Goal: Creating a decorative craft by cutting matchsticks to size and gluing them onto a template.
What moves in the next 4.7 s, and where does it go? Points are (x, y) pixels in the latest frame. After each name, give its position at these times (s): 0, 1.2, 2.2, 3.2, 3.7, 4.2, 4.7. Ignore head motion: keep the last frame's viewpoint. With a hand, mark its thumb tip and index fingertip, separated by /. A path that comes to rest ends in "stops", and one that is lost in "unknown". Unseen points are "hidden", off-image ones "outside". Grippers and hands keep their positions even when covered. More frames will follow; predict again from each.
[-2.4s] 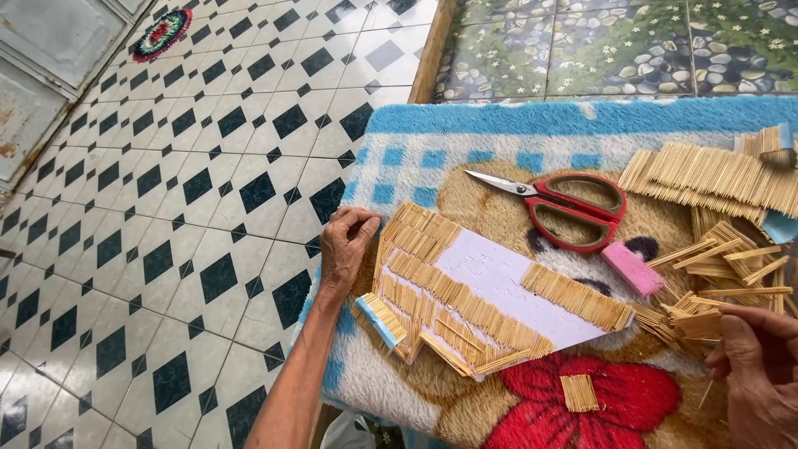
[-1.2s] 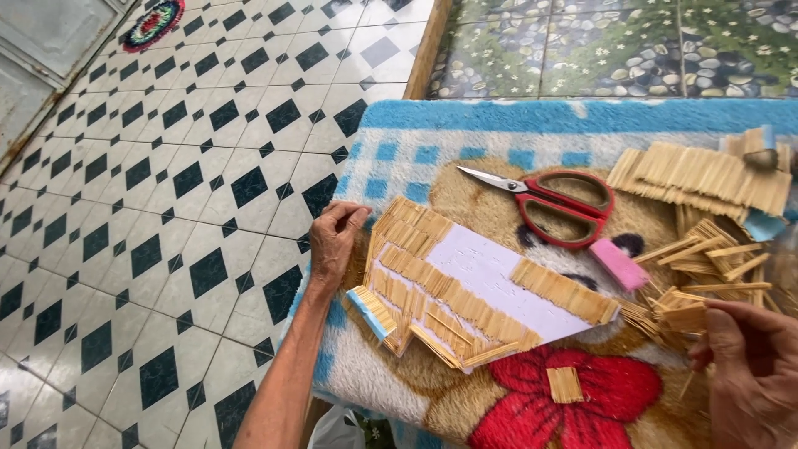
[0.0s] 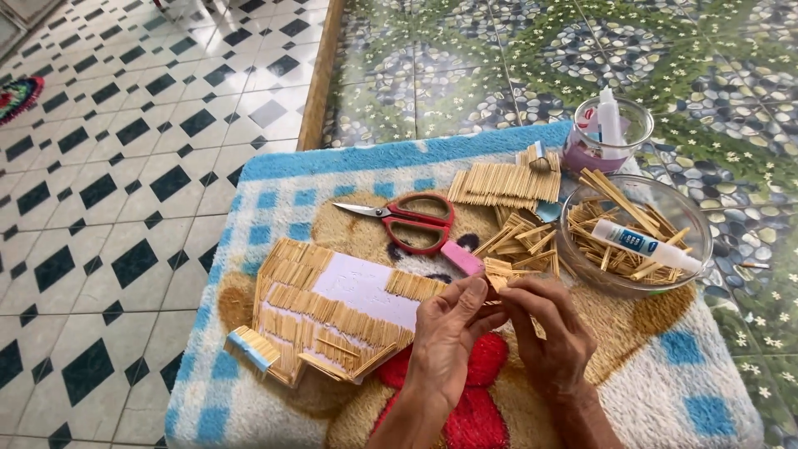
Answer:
small square matchstick tile: (495, 284) (477, 306) (434, 362) (439, 383) (435, 389) stops
left hand: (481, 284)/(490, 272) (480, 307)/(478, 297) (432, 360)/(434, 342) (434, 386)/(432, 380) (435, 393)/(433, 390) (427, 395)/(429, 401) (429, 395)/(429, 400)
right hand: (505, 300)/(506, 291) (513, 286)/(512, 286) (498, 289)/(502, 282) (453, 384)/(453, 377) (448, 394)/(448, 386) (442, 397)/(444, 389) (442, 390)/(443, 388)

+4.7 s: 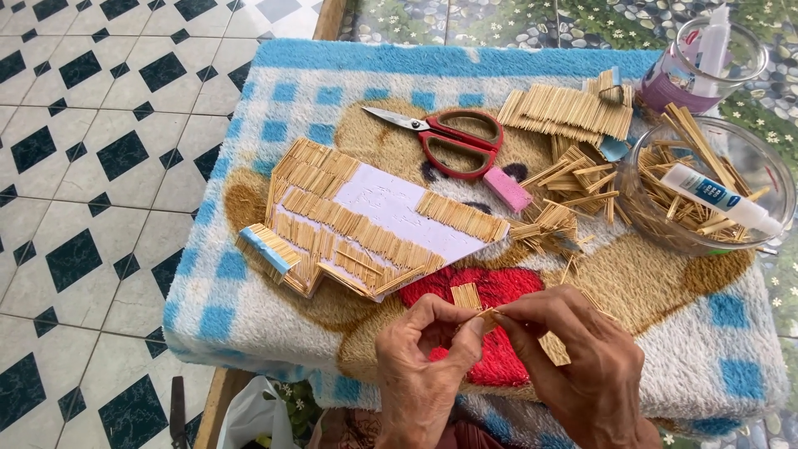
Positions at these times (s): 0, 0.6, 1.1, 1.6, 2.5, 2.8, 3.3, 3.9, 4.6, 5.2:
small square matchstick tile: (486, 316) (484, 337) (452, 324) (463, 337) (486, 357) (504, 383) (503, 371) (478, 352) (388, 333) (410, 335)
left hand: (479, 322)/(478, 327) (475, 329)/(473, 334) (442, 326)/(451, 315) (463, 337)/(458, 334) (489, 356)/(485, 350) (506, 393)/(510, 377) (488, 375)/(486, 330) (482, 355)/(477, 357) (399, 341)/(400, 333) (414, 345)/(422, 331)
right hand: (500, 318)/(503, 316) (504, 336)/(504, 329) (770, 126)/(786, 107) (740, 41)/(740, 39) (521, 373)/(515, 350) (529, 385)/(514, 386) (523, 375)/(520, 388) (499, 392)/(498, 379) (632, 207)/(635, 190) (444, 145)/(453, 138)

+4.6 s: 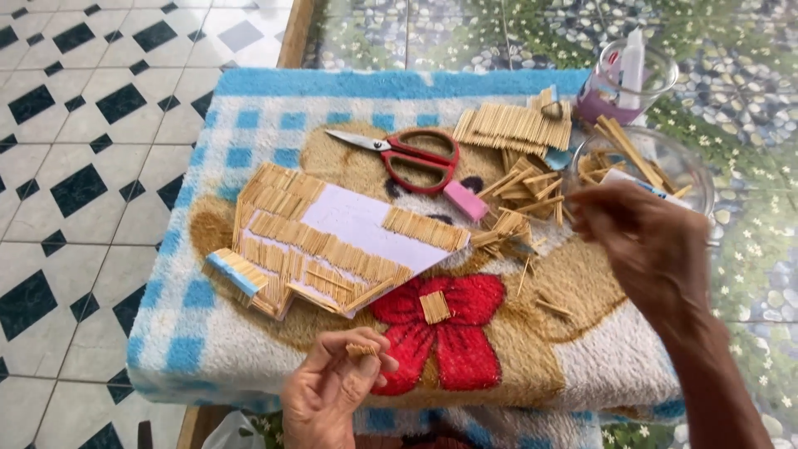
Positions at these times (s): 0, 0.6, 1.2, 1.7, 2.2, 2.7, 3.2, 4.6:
red-handled scissors: (403, 152) (397, 154) (575, 381) (541, 393) (531, 402) (540, 412) (527, 409) (528, 423)
small square matchstick tile: (362, 350) (383, 350) (438, 354) (449, 373) (460, 384) (466, 395) (471, 393) (486, 409)
left hand: (373, 357)/(374, 349) (387, 360)/(395, 345) (449, 359)/(453, 356) (455, 380)/(454, 370) (469, 391)/(473, 387) (476, 405)/(478, 398) (477, 400)/(480, 393) (482, 413)/(490, 410)
right hand: (575, 214)/(575, 199) (406, 166)/(414, 159) (593, 406)/(591, 378) (562, 431)/(554, 362) outside/(540, 383) outside/(552, 396) (528, 440)/(545, 408) (525, 441)/(552, 427)

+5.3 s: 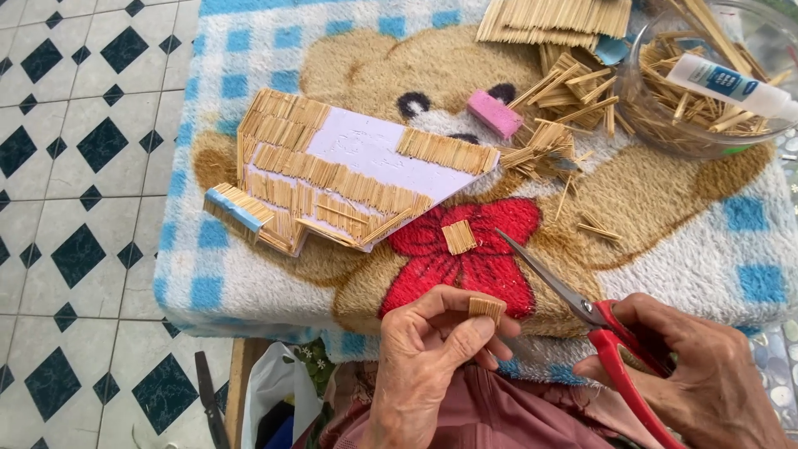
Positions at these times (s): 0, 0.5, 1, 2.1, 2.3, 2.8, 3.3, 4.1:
red-handled scissors: (596, 317) (613, 294) (598, 309) (595, 279) (597, 221) (600, 210) (596, 211) (699, 191)
small square matchstick tile: (485, 309) (475, 298) (473, 310) (450, 296) (454, 240) (432, 85) (433, 84) hidden
left hand: (494, 318)/(501, 312) (465, 307)/(486, 292) (482, 315)/(480, 308) (458, 300)/(452, 294) (455, 254)/(462, 234) (426, 80)/(432, 73) outside (471, 101)/(471, 111)
right hand: (575, 372)/(598, 351) (617, 329)/(627, 294) (593, 357)/(594, 311) (606, 320)/(622, 274) (598, 257)/(616, 223) (592, 244)/(611, 213) (594, 250)/(610, 216) (667, 215)/(673, 203)

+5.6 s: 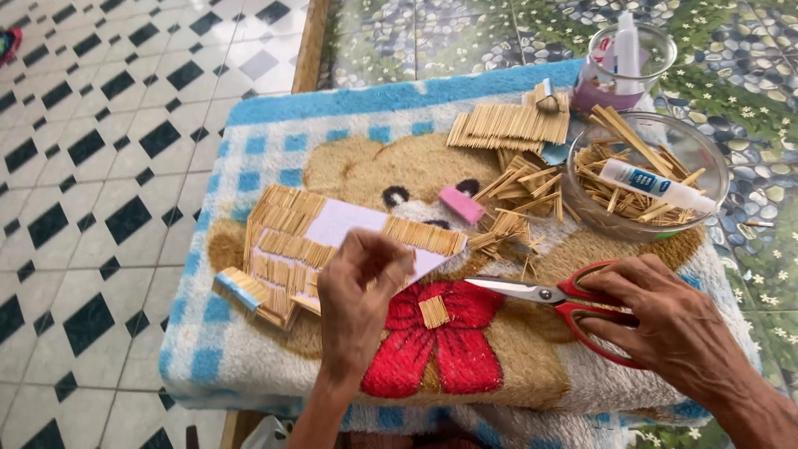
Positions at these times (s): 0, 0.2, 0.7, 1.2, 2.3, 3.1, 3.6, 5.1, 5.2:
small square matchstick tile: (407, 261) (408, 324) (403, 351) (418, 365) (416, 370) (419, 362) (415, 357) (401, 298) (404, 275)
small square matchstick tile: (433, 312) (433, 312) (433, 320) (438, 356) (426, 367) (428, 359) (424, 355) (407, 299) (409, 275)
left hand: (411, 260)/(403, 256) (413, 331)/(408, 320) (401, 350)/(403, 336) (409, 355)/(410, 357) (406, 352)/(406, 355) (410, 353)/(410, 351) (409, 350)/(408, 348) (392, 297)/(395, 297) (405, 253)/(401, 252)
right hand: (577, 323)/(575, 289) (586, 321)/(578, 278) (434, 322)/(434, 311) (441, 353)/(439, 358) (427, 359)/(423, 359) (414, 394)/(410, 341) (410, 386)/(408, 335) (423, 301)/(412, 286) (431, 307)/(423, 292)

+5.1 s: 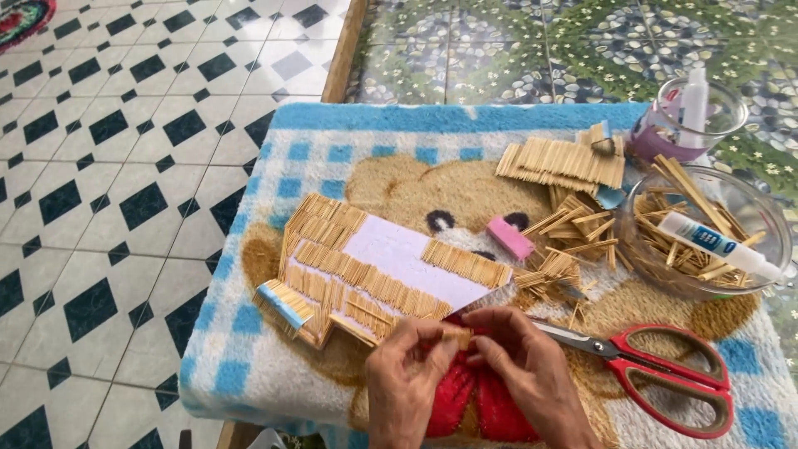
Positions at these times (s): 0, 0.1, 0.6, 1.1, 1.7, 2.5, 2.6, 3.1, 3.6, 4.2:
small square matchstick tile: (456, 337) (457, 311) (460, 219) hidden hidden (456, 217) stops
small square matchstick tile: (460, 337) (460, 310) (460, 219) hidden hidden (456, 216) stops
small rough-edged matchstick piece: hidden hidden hidden hidden hidden (577, 240) (557, 227) (561, 213) (563, 206) (568, 207)
left hand: (455, 338)/(455, 337) (470, 291)/(462, 289) (452, 214)/(455, 205) (482, 194)/(490, 188) (514, 197)/(528, 186) (536, 206)/(545, 195) (534, 205)/(548, 199) (541, 197)/(556, 193) (567, 234)/(565, 195) (569, 229)/(563, 210)
right hand: (477, 342)/(465, 323) (488, 349)/(476, 331) (592, 383)/(579, 367) (592, 261)/(585, 261) (558, 261)/(572, 262) (588, 234)/(586, 231) (574, 222)/(573, 218) (578, 211)/(573, 208) (581, 214)/(582, 206) (581, 224)/(586, 219)

